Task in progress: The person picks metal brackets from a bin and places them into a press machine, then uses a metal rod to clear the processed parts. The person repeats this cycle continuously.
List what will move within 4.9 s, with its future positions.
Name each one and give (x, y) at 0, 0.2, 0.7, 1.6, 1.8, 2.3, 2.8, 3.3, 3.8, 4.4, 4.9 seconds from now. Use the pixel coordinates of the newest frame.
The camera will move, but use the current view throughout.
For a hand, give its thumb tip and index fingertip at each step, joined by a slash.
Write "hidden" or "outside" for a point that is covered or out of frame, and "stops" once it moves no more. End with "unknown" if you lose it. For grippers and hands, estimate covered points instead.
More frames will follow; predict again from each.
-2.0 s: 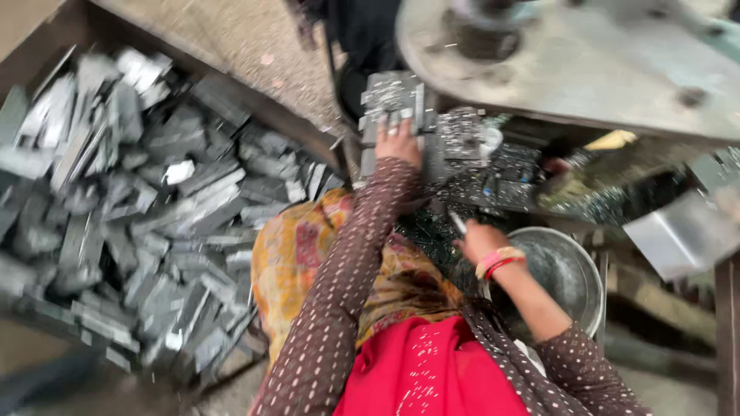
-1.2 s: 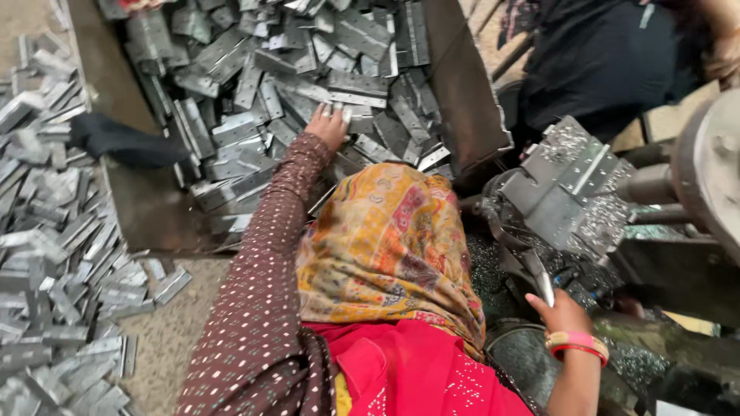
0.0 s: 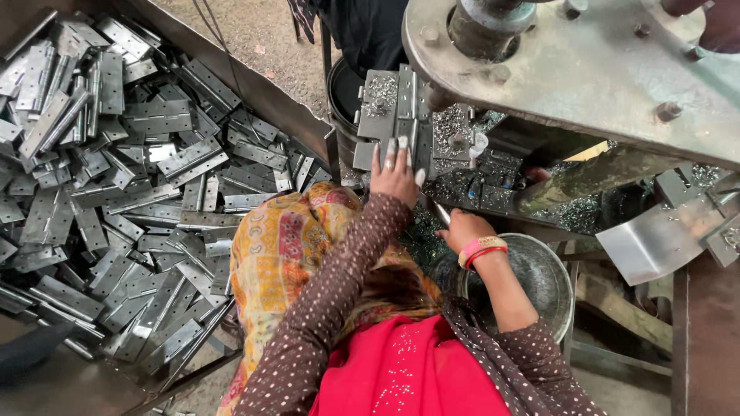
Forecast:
metal lever handle: (441, 214) (431, 232) (433, 232) (442, 216) (430, 235) (427, 232) (446, 220) (439, 214) (441, 217) (433, 227) (432, 229)
steel hinge bracket: (413, 147) (412, 144) (415, 141) (412, 115) (414, 111) (410, 96) (409, 181) (382, 148) (393, 147) (417, 144) (416, 132)
left hand: (416, 175)/(402, 171) (412, 177)/(402, 168) (409, 175)/(401, 166) (410, 157)/(406, 154) (421, 145)/(410, 145) (409, 132)/(404, 133) (419, 206)/(415, 191) (414, 177)/(408, 165) (401, 170)/(388, 164) (422, 181)/(407, 166) (416, 164)/(406, 157)
right hand: (440, 233)/(458, 224) (434, 248)/(450, 244) (437, 250)/(448, 244) (442, 241)/(459, 233) (430, 254)/(444, 244) (431, 254)/(445, 247) (446, 213)/(461, 200) (436, 232)/(454, 220) (437, 237)/(457, 223) (439, 248)/(454, 239) (439, 252)/(454, 243)

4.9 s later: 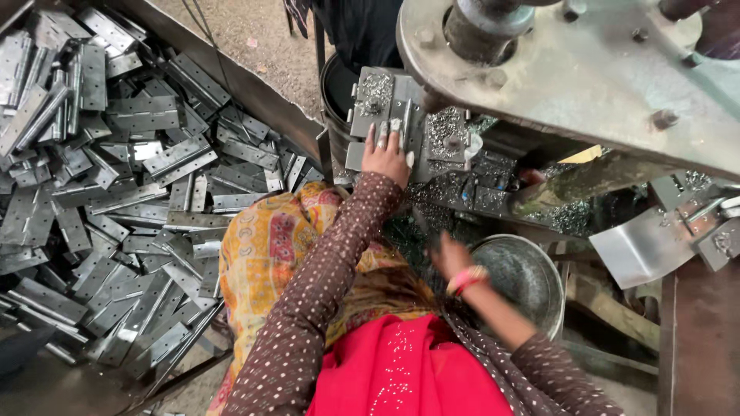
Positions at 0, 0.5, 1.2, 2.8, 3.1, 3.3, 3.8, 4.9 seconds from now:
metal lever handle: (422, 225) (425, 226) (432, 228) (430, 214) (436, 217) (438, 214) (431, 235) (439, 220)
steel hinge bracket: (406, 127) (408, 109) (401, 86) (409, 101) (409, 101) (409, 101) (409, 85) hidden
steel hinge bracket: hidden hidden hidden (189, 190) (367, 149) (409, 155) (409, 137) (408, 132)
left hand: (406, 160)/(396, 152) (407, 146)/(403, 142) (407, 131)/(401, 118) (209, 220)/(201, 208) (350, 164)/(344, 154) (418, 184)/(407, 176) (403, 163)/(398, 146) (414, 165)/(400, 158)
right hand: (429, 249)/(443, 239) (426, 248)/(442, 239) (421, 247)/(437, 242) (438, 227)/(448, 215) (435, 238)/(451, 223) (439, 240)/(454, 223) (429, 250)/(441, 238) (438, 241)/(453, 230)

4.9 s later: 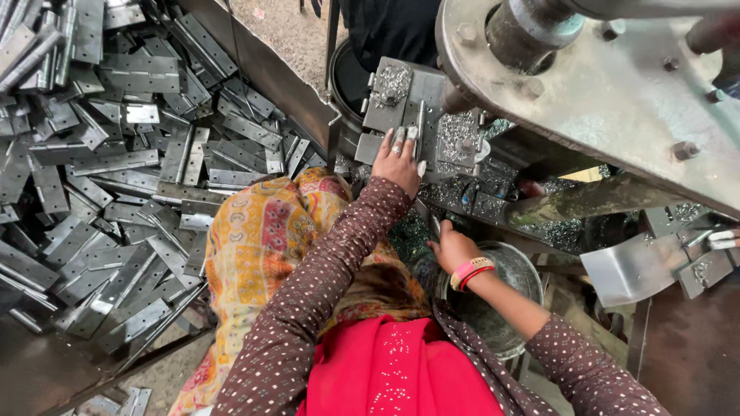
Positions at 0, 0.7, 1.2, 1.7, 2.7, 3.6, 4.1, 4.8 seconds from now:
metal lever handle: (434, 224) (421, 238) (420, 239) (423, 235) (436, 220) (433, 223) (432, 222) (414, 235)
steel hinge bracket: (420, 129) (419, 124) (421, 111) (422, 88) (413, 179) (414, 156) (413, 125) (415, 107)
left hand: (421, 165)/(407, 155) (419, 156)/(410, 134) (414, 156)/(411, 145) (406, 141)/(410, 134) (412, 202)/(410, 189) (408, 186)/(401, 165) (412, 160)/(402, 145) (408, 157)/(408, 141)
right hand: (430, 245)/(446, 236) (421, 252)/(435, 241) (417, 257)/(433, 245) (415, 253)/(433, 242) (426, 238)/(443, 234) (428, 245)/(446, 230) (429, 248)/(444, 234) (413, 253)/(429, 245)

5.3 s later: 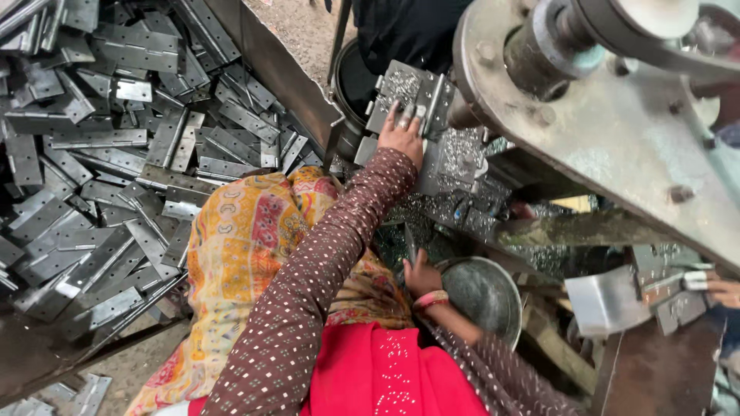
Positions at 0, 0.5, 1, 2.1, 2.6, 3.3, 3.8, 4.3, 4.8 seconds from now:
metal lever handle: (410, 246) (428, 234) (426, 233) (432, 243) (418, 223) (439, 223) (435, 227) (430, 228) (428, 227)
steel hinge bracket: hidden hidden (191, 122) (425, 155) (426, 158) (426, 162) (435, 136) (430, 131) (433, 125)
left hand: (420, 149)/(415, 146) (251, 119)/(248, 121) (191, 137)/(182, 123) (418, 176)/(412, 167) unknown
right hand: (406, 257)/(421, 250) (426, 252)/(441, 249) (422, 248)/(439, 248) (423, 258)/(440, 245) (413, 244)/(429, 238) (432, 246)/(452, 236) (427, 251)/(445, 242) (425, 249)/(441, 244) (422, 250)/(438, 243)

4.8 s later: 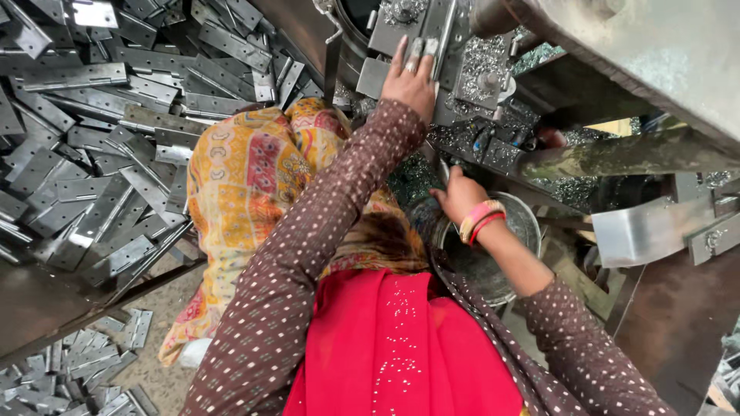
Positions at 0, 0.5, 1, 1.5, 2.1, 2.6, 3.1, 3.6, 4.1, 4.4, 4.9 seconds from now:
metal lever handle: (442, 170) (441, 175) (439, 176) (441, 179) (443, 191) (443, 191) (435, 185) (433, 187) (425, 181) stops
steel hinge bracket: (444, 42) (443, 19) (439, 22) (440, 37) (471, 107) (397, 62) (432, 89) (432, 61) (439, 46) (438, 50) (435, 32)
left hand: (431, 90)/(424, 83) (421, 86)/(419, 82) (421, 105)/(415, 94) (422, 92)/(407, 88) (443, 130)/(450, 118) (392, 86)/(379, 69) (421, 125)/(414, 106) (420, 99)/(416, 85) (424, 96)/(419, 87) (426, 103)/(418, 98) (427, 87)/(419, 84)
right hand: (435, 195)/(454, 186) (432, 198)/(453, 184) (432, 187)/(449, 176) (436, 184)/(453, 169) (470, 170)/(479, 163) (460, 174)/(468, 169) (429, 196)/(447, 186) (421, 204)/(442, 198) (421, 204)/(440, 199) (420, 207)/(439, 199) (424, 203)/(443, 194)

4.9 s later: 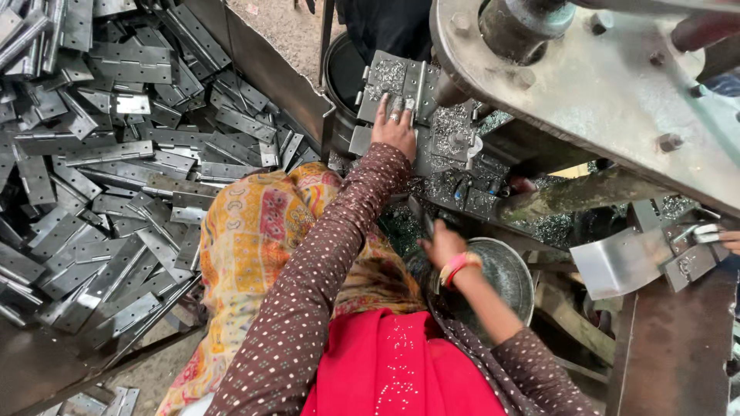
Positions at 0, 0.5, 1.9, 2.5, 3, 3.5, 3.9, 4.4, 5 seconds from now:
metal lever handle: (423, 220) (419, 221) (425, 213) (420, 210) (427, 218) (436, 218) (431, 220) (443, 216) (440, 224)
steel hinge bracket: hidden hidden (198, 193) (322, 94) (388, 148) (407, 151) (412, 153) (412, 153) (427, 148)
left hand: (417, 135)/(410, 133) (417, 132)/(410, 129) (192, 213)/(196, 208) (304, 128)/(301, 116) (398, 179)/(379, 160) (393, 192)/(390, 175) (344, 205)/(334, 176) (332, 204)/(317, 174) (424, 184)/(413, 175)
right hand: (422, 238)/(440, 229) (421, 239)/(438, 233) (422, 237)/(441, 232) (416, 231)/(435, 222) (419, 233)/(439, 227) (432, 231)/(447, 224) (426, 234)/(441, 226) (435, 232)/(451, 222) (437, 242)/(452, 233)

